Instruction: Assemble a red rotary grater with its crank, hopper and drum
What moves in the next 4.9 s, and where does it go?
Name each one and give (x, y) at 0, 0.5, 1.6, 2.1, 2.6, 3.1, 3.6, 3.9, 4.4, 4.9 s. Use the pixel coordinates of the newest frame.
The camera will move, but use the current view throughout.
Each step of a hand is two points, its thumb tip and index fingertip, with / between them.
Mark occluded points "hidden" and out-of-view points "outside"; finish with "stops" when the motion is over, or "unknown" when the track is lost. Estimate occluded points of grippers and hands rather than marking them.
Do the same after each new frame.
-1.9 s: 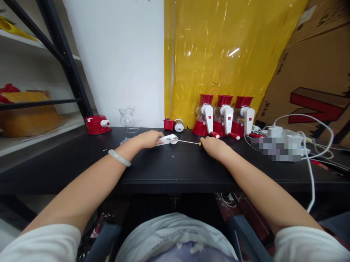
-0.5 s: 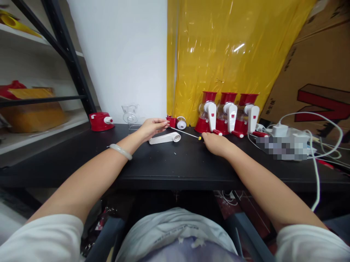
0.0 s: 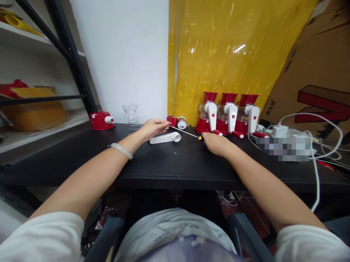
white plastic crank arm: (166, 138) (166, 138) (166, 138) (166, 138) (166, 138) (167, 138) (158, 124) (155, 118) stops
black and yellow screwdriver: (197, 137) (197, 137) (195, 138) (195, 137) (195, 137) (197, 134) (195, 127) (194, 124) (193, 126) (192, 127)
left hand: (170, 124)/(169, 124) (171, 125)/(169, 124) (170, 123)/(167, 121) (168, 122)/(166, 121) (169, 122)/(167, 121) (172, 134)/(170, 134) (160, 125)/(157, 121) (156, 119)/(151, 114) (159, 120)/(154, 115) (159, 120)/(155, 115)
right hand: (205, 141)/(204, 140) (205, 141)/(204, 140) (203, 143)/(203, 139) (202, 143)/(203, 139) (202, 143)/(203, 139) (203, 141)/(204, 138) (201, 136)/(203, 134) (202, 133)/(202, 130) stops

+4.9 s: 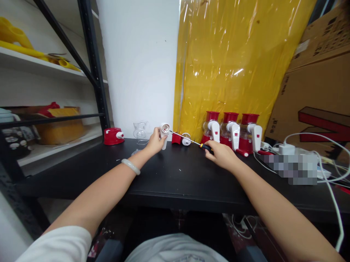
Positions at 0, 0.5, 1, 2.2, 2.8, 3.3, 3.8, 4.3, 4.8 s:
black and yellow screwdriver: (197, 143) (198, 144) (199, 143) (197, 142) (201, 138) stops
left hand: (166, 136)/(163, 131) (166, 135)/(162, 131) (166, 135)/(163, 131) (165, 136)/(163, 131) (167, 138)/(166, 134) stops
right hand: (206, 151)/(204, 147) (206, 151)/(204, 147) (207, 150)/(206, 147) (206, 148)/(206, 143) (214, 139)/(216, 138) (222, 132)/(223, 134) (223, 131)/(225, 132) (220, 136)/(222, 133) (223, 131)/(220, 136)

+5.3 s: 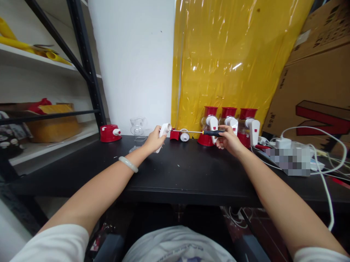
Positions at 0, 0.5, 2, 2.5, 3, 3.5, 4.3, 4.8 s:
left hand: (166, 135)/(164, 132) (165, 135)/(164, 131) (166, 136)/(164, 132) (166, 136)/(164, 132) (168, 138)/(166, 134) (170, 142)/(169, 138) (168, 140)/(167, 136) (167, 138)/(165, 135)
right hand: (218, 133)/(220, 127) (219, 127)/(217, 132) (217, 131)/(219, 131) (217, 131)/(220, 129) (219, 129)/(220, 128) (222, 126)/(224, 131) (223, 125)/(220, 132) (219, 128)/(219, 132)

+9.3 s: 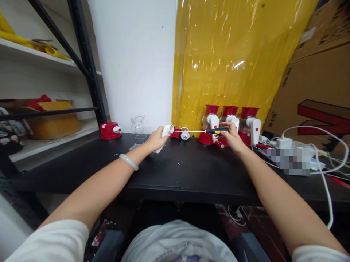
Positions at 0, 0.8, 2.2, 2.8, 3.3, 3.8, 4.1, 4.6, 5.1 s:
right hand: (219, 131)/(222, 125) (221, 131)/(223, 124) (220, 135)/(221, 130) (217, 131)/(219, 132) (218, 129)/(220, 136) (221, 129)/(223, 129) (220, 129)/(220, 132) (219, 128)/(220, 131) (218, 130)/(219, 129)

